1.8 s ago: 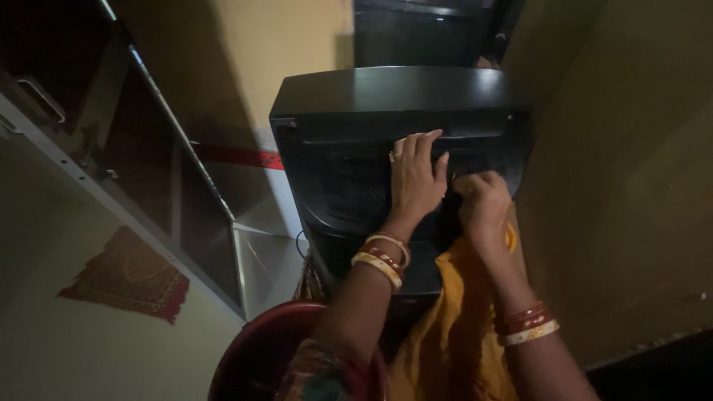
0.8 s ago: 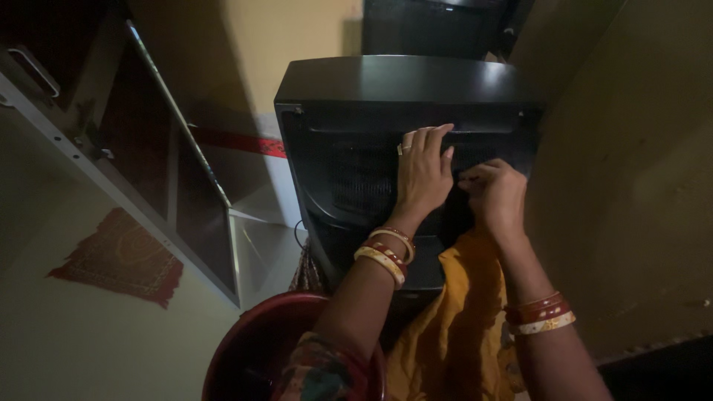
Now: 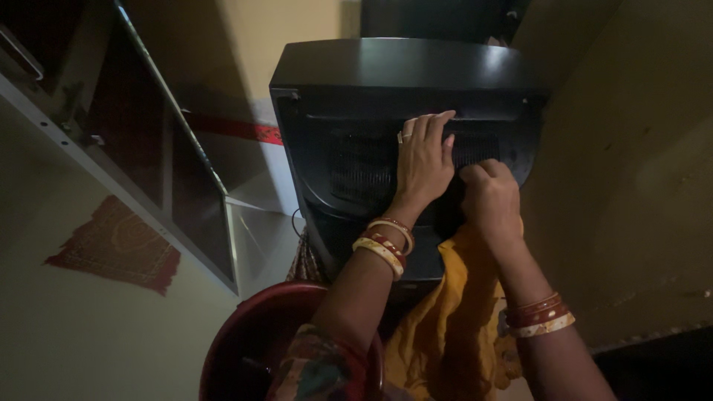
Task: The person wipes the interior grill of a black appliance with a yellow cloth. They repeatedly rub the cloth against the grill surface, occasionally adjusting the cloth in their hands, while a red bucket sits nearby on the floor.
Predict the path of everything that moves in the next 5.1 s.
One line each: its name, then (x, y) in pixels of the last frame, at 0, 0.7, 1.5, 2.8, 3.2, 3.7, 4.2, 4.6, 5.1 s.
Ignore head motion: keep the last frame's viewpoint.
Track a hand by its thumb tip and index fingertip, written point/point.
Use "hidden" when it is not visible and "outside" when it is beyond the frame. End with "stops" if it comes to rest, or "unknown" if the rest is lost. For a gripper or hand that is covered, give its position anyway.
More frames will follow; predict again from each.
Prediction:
yellow cloth: (457, 319) (459, 315) (457, 323) (496, 366) (495, 366) (504, 381) (456, 366) (447, 367) (511, 373)
left hand: (450, 138)/(448, 113) (452, 138)/(450, 111) (450, 141)/(448, 114) (509, 339)/(499, 308) (484, 334)/(485, 324) (474, 343)/(473, 343) (417, 321)/(418, 330) (401, 320)/(403, 325) (453, 334)/(448, 321)
right hand: (474, 179)/(464, 173) (469, 194)/(464, 183) (464, 215)/(463, 205) (526, 309)/(532, 275) (533, 320)/(530, 283) (515, 340)/(508, 336) (506, 332)/(495, 320) (521, 333)/(518, 312) (571, 359)/(589, 346)

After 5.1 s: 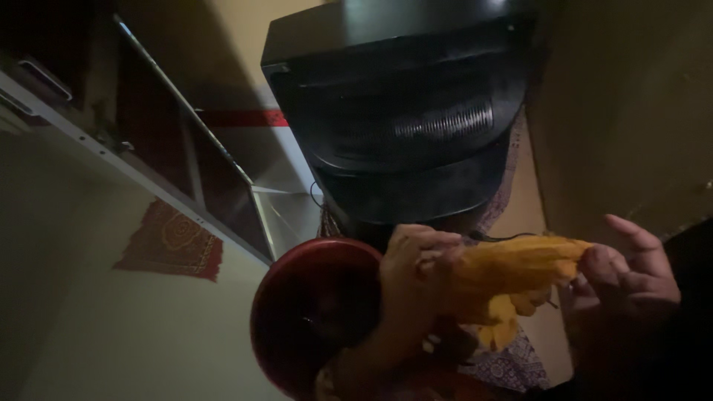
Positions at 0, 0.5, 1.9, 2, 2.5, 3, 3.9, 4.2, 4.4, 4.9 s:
yellow cloth: (510, 276) (546, 263) (514, 284) (513, 286) (511, 275) (542, 275) (496, 310) (493, 312) (494, 315) (499, 321)
left hand: (456, 253)/(449, 242) (543, 292)/(542, 272) (511, 257)/(499, 246) (507, 254)/(497, 246) (486, 243)/(478, 233) (498, 273)/(485, 262) (500, 284)/(503, 269) (498, 285)/(499, 280) (501, 282)/(494, 276) (506, 284)/(491, 280)
right hand: (566, 255)/(580, 239) (590, 254)/(595, 232) (537, 266)/(547, 217) (541, 265)/(554, 216) (581, 251)/(596, 208) (675, 249)/(635, 259) (518, 288)/(513, 248) (517, 290)/(512, 267) (518, 288)/(510, 270) (523, 284)/(512, 274)

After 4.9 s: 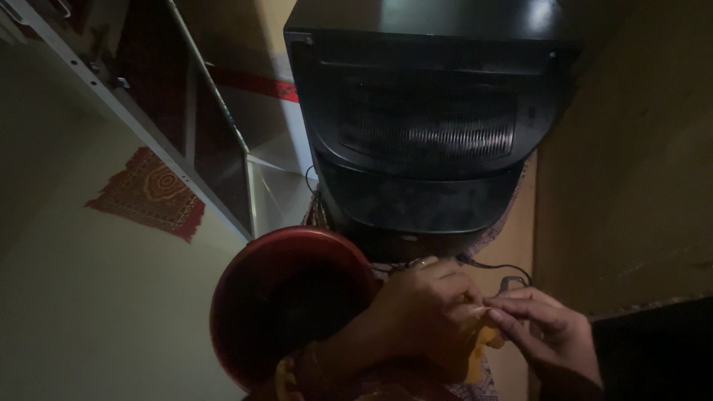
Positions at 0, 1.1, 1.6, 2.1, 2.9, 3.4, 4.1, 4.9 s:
yellow cloth: (466, 352) (441, 321) (436, 301) (424, 295) (464, 309) (443, 283) (457, 266) (454, 275)
left hand: (483, 318)/(469, 310) (495, 331)/(506, 330) (502, 320)/(507, 334) (509, 330)/(504, 331) (461, 249)/(469, 245) (455, 148)/(462, 128) (459, 153)/(461, 124) (450, 161)/(460, 124)
right hand: (498, 319)/(488, 306) (521, 322)/(526, 288) (520, 327)/(529, 302) (510, 320)/(520, 292) (537, 266)/(535, 254) (483, 148)/(489, 138) (479, 82)/(476, 76) (491, 112)/(481, 105)

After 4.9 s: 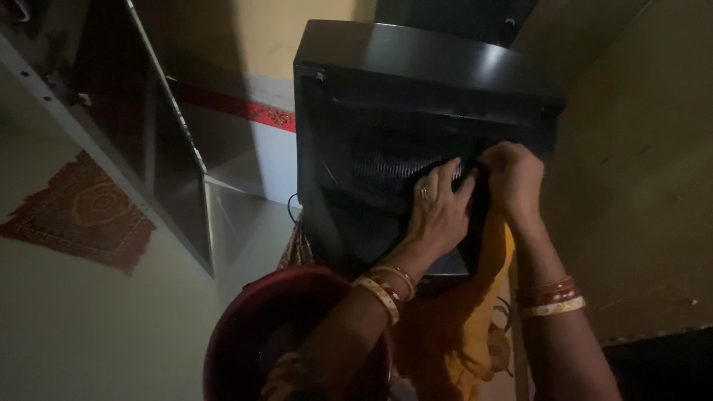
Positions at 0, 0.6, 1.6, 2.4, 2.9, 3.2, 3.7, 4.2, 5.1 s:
yellow cloth: (462, 317) (466, 315) (466, 315) (466, 317) (457, 323) (456, 325) (456, 329) (456, 333) (461, 345)
left hand: (459, 206)/(471, 171) (464, 204)/(468, 174) (464, 203)/(470, 173) (462, 197)/(462, 160) (456, 198)/(461, 167) (466, 200)/(463, 199) (464, 205)/(461, 200) (462, 206)/(461, 201) (465, 204)/(465, 195)
right hand: (496, 161)/(487, 154) (490, 146)/(489, 137) (491, 142)/(480, 139) (490, 159)/(480, 141) (483, 166)/(481, 150) (480, 175)/(481, 158) (484, 184)/(481, 167) (477, 203)/(476, 192) (482, 226)/(480, 216)

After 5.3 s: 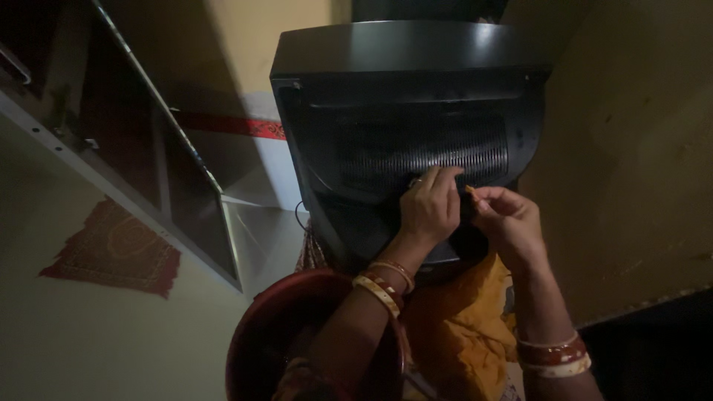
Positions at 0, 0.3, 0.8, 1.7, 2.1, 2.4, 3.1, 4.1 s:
yellow cloth: (468, 321) (468, 320) (461, 318) (459, 321) (458, 318) (458, 316) (467, 306) (472, 295)
left hand: (451, 182)/(456, 172) (462, 185)/(465, 173) (463, 185)/(460, 185) (466, 185)/(456, 193) (470, 193)/(459, 182) (471, 191)/(462, 188) (467, 183)/(453, 188) (475, 188)/(451, 199)
right hand: (479, 201)/(473, 195) (489, 199)/(482, 193) (478, 202)/(474, 195) (469, 205)/(465, 195) (476, 204)/(469, 200) (476, 201)/(469, 197) (474, 171)/(472, 164) (466, 114)/(462, 113)

